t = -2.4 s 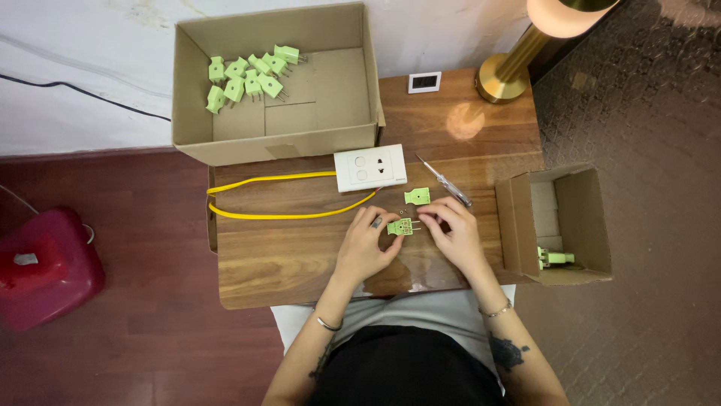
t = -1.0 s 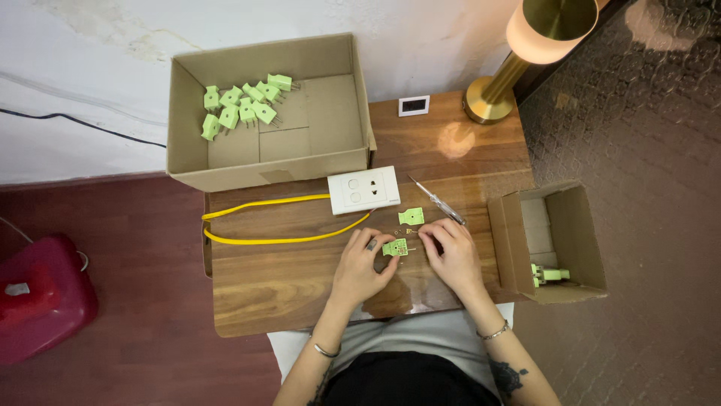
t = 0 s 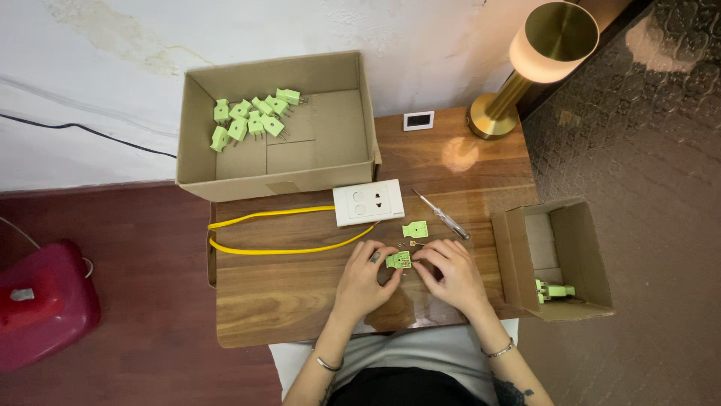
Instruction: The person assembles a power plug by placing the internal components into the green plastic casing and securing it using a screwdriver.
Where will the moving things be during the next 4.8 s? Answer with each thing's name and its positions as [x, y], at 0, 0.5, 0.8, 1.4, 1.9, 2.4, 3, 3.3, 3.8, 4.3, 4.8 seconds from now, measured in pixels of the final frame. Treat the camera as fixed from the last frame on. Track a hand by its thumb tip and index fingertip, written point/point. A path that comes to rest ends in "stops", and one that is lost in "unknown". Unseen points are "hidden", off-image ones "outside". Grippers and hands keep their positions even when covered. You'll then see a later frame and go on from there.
brass plug prong: [409, 263] [409, 262] [413, 253] [412, 248] [414, 248] hidden hidden hidden hidden hidden hidden
left hand: [397, 271]/[396, 254] [398, 272]/[396, 254] [398, 272]/[397, 255] [398, 271]/[396, 255] [397, 272]/[396, 256] [399, 273]/[395, 252] [367, 243]/[368, 238] [374, 262]/[376, 261] [376, 265]/[386, 267] [371, 262]/[385, 265] [381, 264]/[383, 266]
right hand: [416, 264]/[415, 260] [416, 264]/[414, 262] [421, 260]/[418, 256] [421, 255]/[419, 252] [422, 251]/[421, 250] [409, 269]/[410, 254] stops

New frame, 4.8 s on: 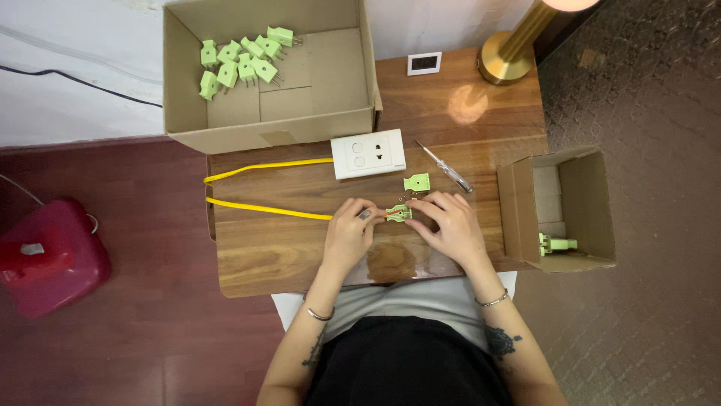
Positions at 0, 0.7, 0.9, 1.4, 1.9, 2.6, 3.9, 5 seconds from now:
brass plug prong: hidden [417, 200] [415, 201] [412, 210] [407, 215] [408, 214] [414, 215] [414, 215]
right hand: [408, 221]/[409, 207] [425, 204]/[424, 200] [422, 205]/[422, 201] [420, 209]/[418, 210] [420, 215]/[415, 218] [415, 218]/[411, 215] [429, 199]/[426, 196] [423, 209]/[416, 210]

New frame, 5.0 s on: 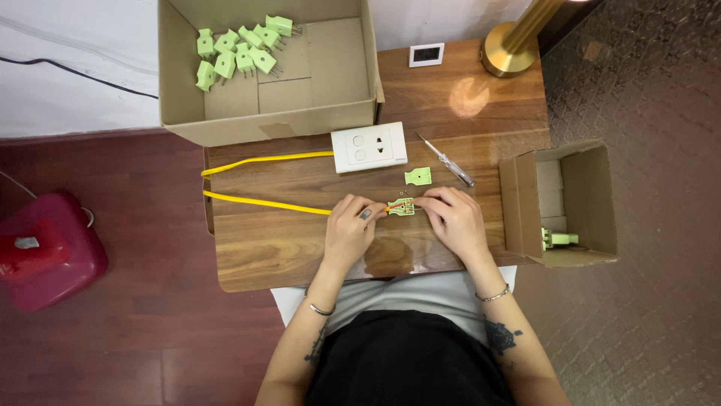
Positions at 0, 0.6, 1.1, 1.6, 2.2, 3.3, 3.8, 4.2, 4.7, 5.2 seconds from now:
green plug casing cover: [418, 176] [418, 176] [418, 176] [418, 176] [417, 177] [425, 177] [425, 178] [419, 185] [401, 204] [401, 204]
right hand: [424, 203]/[418, 205] [412, 206]/[413, 202] [411, 208]/[411, 204] [411, 206]/[412, 200] [429, 186]/[418, 174] [430, 183]/[432, 172] [428, 190]/[435, 173] [422, 198]/[425, 179] [409, 213]/[408, 195] [408, 213]/[406, 196]

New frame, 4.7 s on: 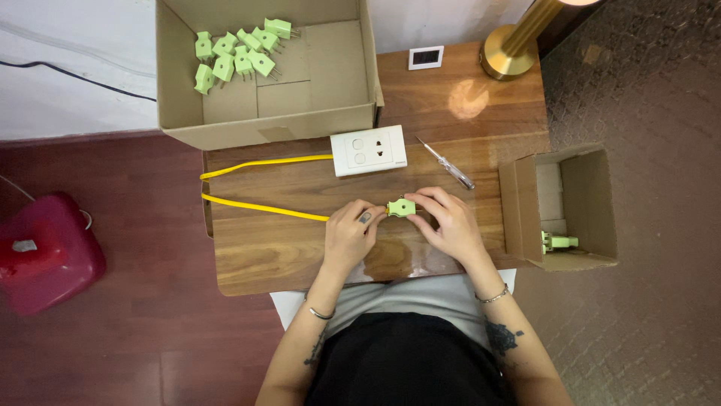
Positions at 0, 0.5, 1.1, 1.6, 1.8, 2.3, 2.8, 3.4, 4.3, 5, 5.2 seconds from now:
left hand: [382, 212]/[383, 212] [383, 212]/[384, 212] [392, 216]/[387, 205] [403, 220]/[398, 212] [399, 218]/[400, 213] [396, 217]/[396, 219] [400, 224]/[399, 222] [384, 209]/[389, 204] [382, 200]/[381, 198] [399, 218]/[401, 211] [397, 220]/[399, 210]
right hand: [409, 216]/[407, 199] [408, 217]/[406, 200] [407, 220]/[405, 204] [408, 219]/[407, 212] [412, 217]/[410, 215] [409, 219]/[410, 218] [406, 219]/[405, 207] stops

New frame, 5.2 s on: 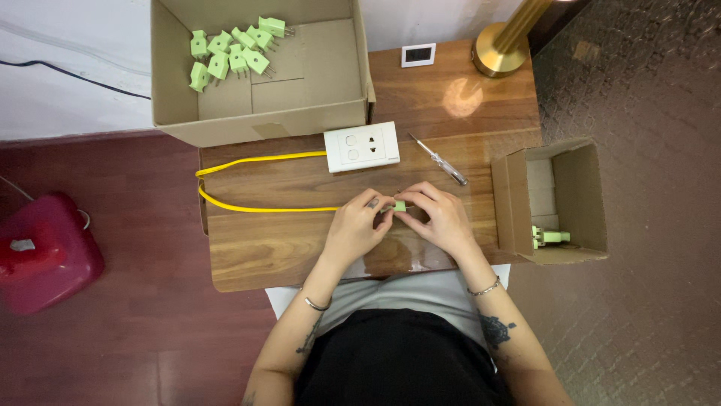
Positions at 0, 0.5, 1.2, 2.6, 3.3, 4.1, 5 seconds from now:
green plug casing base: [398, 206] [396, 207] [394, 205] [389, 187] [392, 186] stops
green plug casing cover: [399, 209] [397, 210] [395, 207] [390, 184] [393, 185] stops
left hand: [389, 215]/[391, 205] [388, 219]/[393, 206] [381, 218]/[388, 212] [386, 197]/[387, 185] [388, 196]/[389, 186] stops
right hand: [399, 213]/[398, 201] [400, 213]/[397, 200] [399, 213]/[397, 200] [411, 194]/[409, 188] [411, 187]/[410, 186] [398, 189]/[397, 191] [427, 175]/[428, 167]

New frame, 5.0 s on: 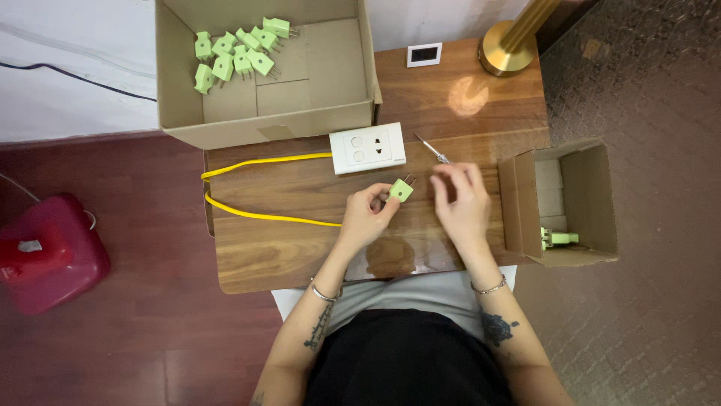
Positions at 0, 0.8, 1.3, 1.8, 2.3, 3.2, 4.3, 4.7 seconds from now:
clear-handled screwdriver: [442, 159] [452, 193] [428, 211] [426, 212] [427, 209] [425, 206] stops
brass plug prong: [408, 177] [404, 174] [402, 173] [403, 174] [404, 175] [398, 172] stops
brass plug prong: [413, 182] [410, 177] [408, 177] [409, 177] [409, 178] [403, 174] stops
right hand: [434, 178]/[435, 170] [455, 202]/[458, 195] [442, 226]/[434, 219] [443, 228]/[429, 222] [432, 221]/[438, 215] [420, 211]/[429, 198] [429, 214]/[432, 206] [430, 216]/[429, 201]

